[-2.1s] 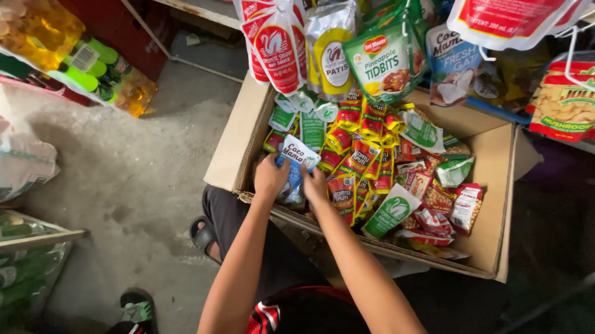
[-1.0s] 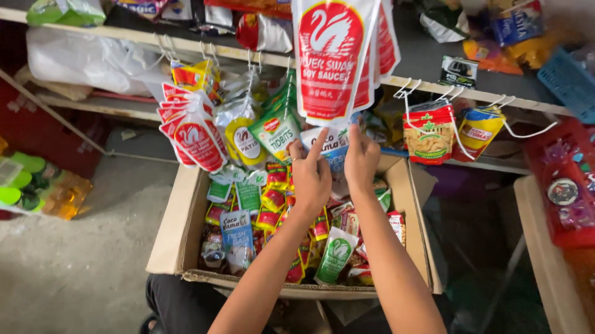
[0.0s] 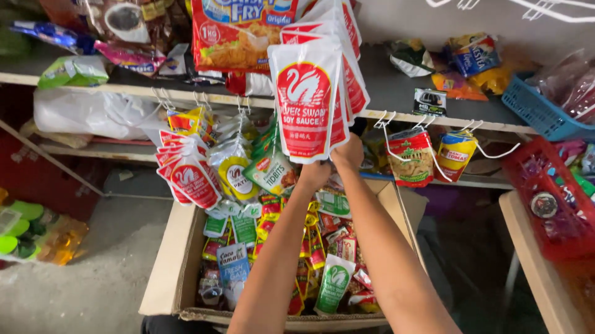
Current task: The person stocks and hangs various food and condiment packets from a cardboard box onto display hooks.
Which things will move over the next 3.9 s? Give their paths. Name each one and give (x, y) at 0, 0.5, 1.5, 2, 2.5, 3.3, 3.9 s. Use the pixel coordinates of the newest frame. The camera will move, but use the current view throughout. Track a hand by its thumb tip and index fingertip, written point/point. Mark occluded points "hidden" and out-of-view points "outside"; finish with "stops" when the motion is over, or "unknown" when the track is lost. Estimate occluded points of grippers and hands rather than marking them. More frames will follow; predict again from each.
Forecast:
blue Coco Mama pouch: (233, 272) (213, 250) (252, 247) (323, 186) (325, 170) (326, 162) (337, 153)
left hand: (330, 162)/(332, 148) (257, 230)/(247, 219) (253, 241)/(241, 237) (324, 199)/(312, 178) (331, 193)/(318, 162) (331, 170)/(325, 150) (311, 220)/(304, 202)
right hand: (329, 134)/(338, 136) (273, 221)/(274, 219) (274, 238)/(274, 242) (343, 167)/(337, 166) (337, 153)/(336, 162) (331, 137)/(335, 137) (320, 190)/(328, 193)

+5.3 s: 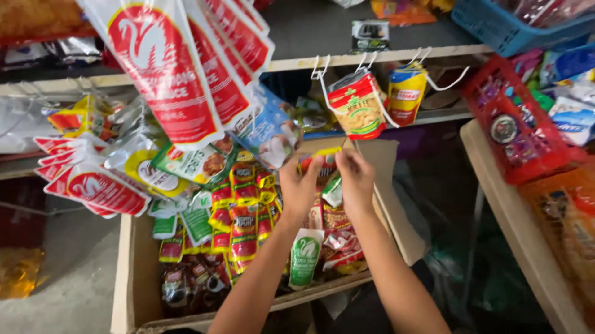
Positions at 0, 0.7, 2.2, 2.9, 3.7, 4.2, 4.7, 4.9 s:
red and yellow Datu Puti pouch: (322, 165) (338, 141) (313, 112) (304, 106) stops
red and yellow Datu Puti pouch: hidden hidden hidden hidden (268, 253) (327, 158) (330, 153) (323, 150)
left hand: (319, 159)/(318, 162) (332, 123)/(335, 125) (304, 93)/(300, 100) (257, 217)/(257, 212) (262, 240)/(258, 237) (322, 143)/(325, 145) (326, 130)/(326, 139) (316, 129)/(310, 131)
right hand: (339, 156)/(337, 156) (354, 117)/(353, 113) (316, 119)/(324, 84) (278, 211)/(275, 202) (282, 235)/(281, 235) (341, 140)/(336, 140) (341, 131)/(336, 138) (333, 127)/(332, 132)

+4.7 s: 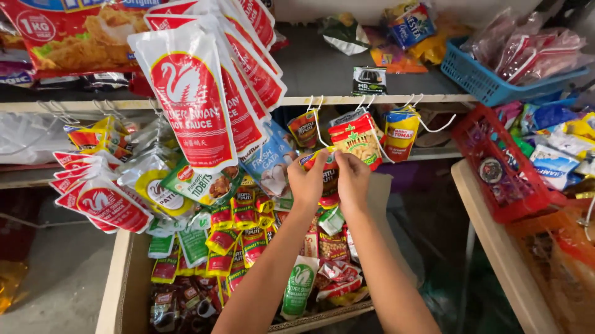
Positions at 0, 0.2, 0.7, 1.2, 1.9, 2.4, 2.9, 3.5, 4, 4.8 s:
red and yellow Datu Puti pouch: (326, 173) (320, 170) (303, 136) (309, 125) (309, 125) (309, 125) (309, 125) (309, 125) hidden hidden
red and yellow Datu Puti pouch: hidden hidden hidden hidden hidden (278, 262) (328, 191) (333, 165) (314, 123) (300, 134)
left hand: (324, 151)/(324, 159) (315, 150)/(309, 151) (301, 136)/(299, 126) (304, 195)/(298, 180) (253, 254)/(243, 250) (250, 268)/(223, 255) (322, 176)/(324, 178) (323, 144)/(325, 146) (320, 142)/(309, 132) (287, 222)/(283, 209)
right hand: (338, 152)/(333, 159) (331, 148)/(329, 153) (310, 128)/(312, 125) (295, 182)/(296, 167) (260, 245)/(271, 242) (289, 251)/(291, 249) (340, 176)/(337, 177) (344, 144)/(339, 151) (322, 124)/(326, 137) (285, 209)/(283, 204)

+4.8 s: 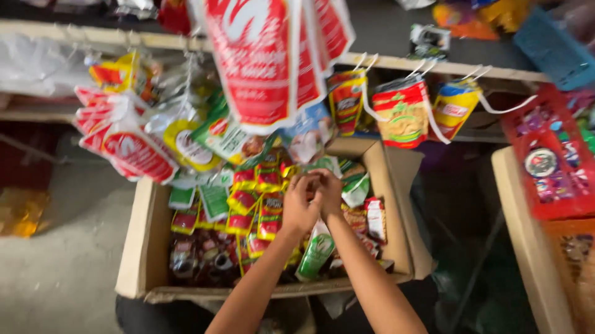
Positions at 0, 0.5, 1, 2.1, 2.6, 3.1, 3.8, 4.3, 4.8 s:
red and yellow Datu Puti pouch: hidden (282, 235) (325, 203) (369, 96) (363, 102) stops
red and yellow Datu Puti pouch: hidden hidden hidden hidden hidden hidden (281, 225) (360, 191) (391, 161)
left hand: (320, 193)/(317, 179) (277, 228)/(263, 216) (317, 193)/(312, 202) (352, 119)/(351, 111) (339, 159)/(336, 144) (257, 198)/(244, 185) (280, 214)/(272, 219) (359, 172)/(360, 167) (387, 133)/(387, 138)
right hand: (314, 178)/(312, 171) (282, 219)/(285, 213) (341, 196)/(336, 196) (382, 90)/(384, 93) (336, 151)/(350, 130) (272, 205)/(271, 192) (286, 220)/(289, 219) (372, 177)/(368, 176) (406, 137)/(399, 139)

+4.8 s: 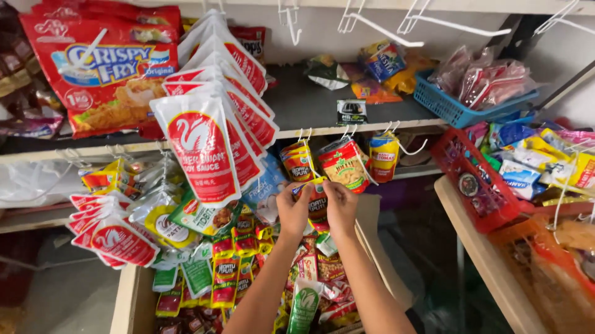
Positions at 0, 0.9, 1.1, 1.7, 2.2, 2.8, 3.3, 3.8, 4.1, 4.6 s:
red and yellow Datu Puti pouch: (316, 203) (294, 163) (290, 160) (296, 165) (296, 165) (296, 165) (296, 165) hidden hidden hidden
red and yellow Datu Puti pouch: hidden hidden hidden (213, 267) (219, 278) (291, 221) (315, 193) (297, 156) (293, 165) (293, 165)
left hand: (311, 183)/(313, 186) (295, 174)/(286, 162) (291, 179)/(286, 167) (230, 281)/(214, 271) (232, 293)/(222, 288) (299, 211)/(300, 214) (307, 183)/(311, 184) (302, 178)/(294, 170) (299, 185)/(295, 172) (247, 301)/(226, 282)
right hand: (327, 183)/(323, 185) (303, 155)/(307, 158) (299, 163)/(304, 158) (245, 277)/(243, 268) (232, 279)/(235, 277) (311, 211)/(307, 211) (323, 181)/(319, 183) (307, 153)/(306, 159) (301, 168)/(310, 160) (253, 288)/(257, 274)

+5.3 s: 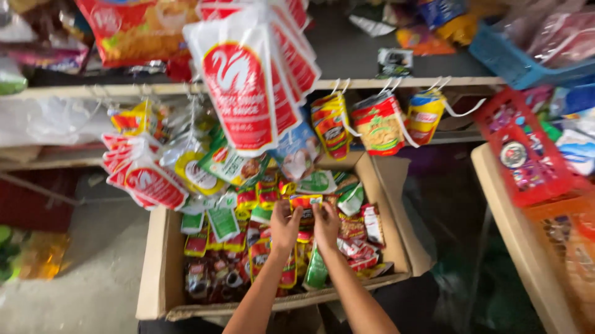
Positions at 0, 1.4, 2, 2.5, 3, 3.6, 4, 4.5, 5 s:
red and yellow Datu Puti pouch: (306, 215) (331, 132) (332, 125) (332, 125) (332, 125) (332, 125) (332, 125) (332, 125) hidden
red and yellow Datu Puti pouch: hidden hidden hidden (284, 253) (293, 245) (348, 152) (350, 152) (342, 145) (329, 131)
left hand: (300, 206)/(292, 201) (322, 145)/(315, 145) (309, 194)/(308, 191) (280, 255)/(270, 249) (292, 231)/(288, 230) (342, 134)/(344, 134) (340, 131)/(344, 130) (330, 125)/(332, 130) (326, 163)/(317, 152)
right hand: (314, 204)/(312, 207) (343, 127)/(344, 131) (318, 179)/(322, 180) (285, 251)/(296, 237) (302, 236)/(304, 232) (363, 140)/(360, 141) (362, 131)/(358, 137) (350, 122)/(352, 130) (333, 128)/(341, 130)

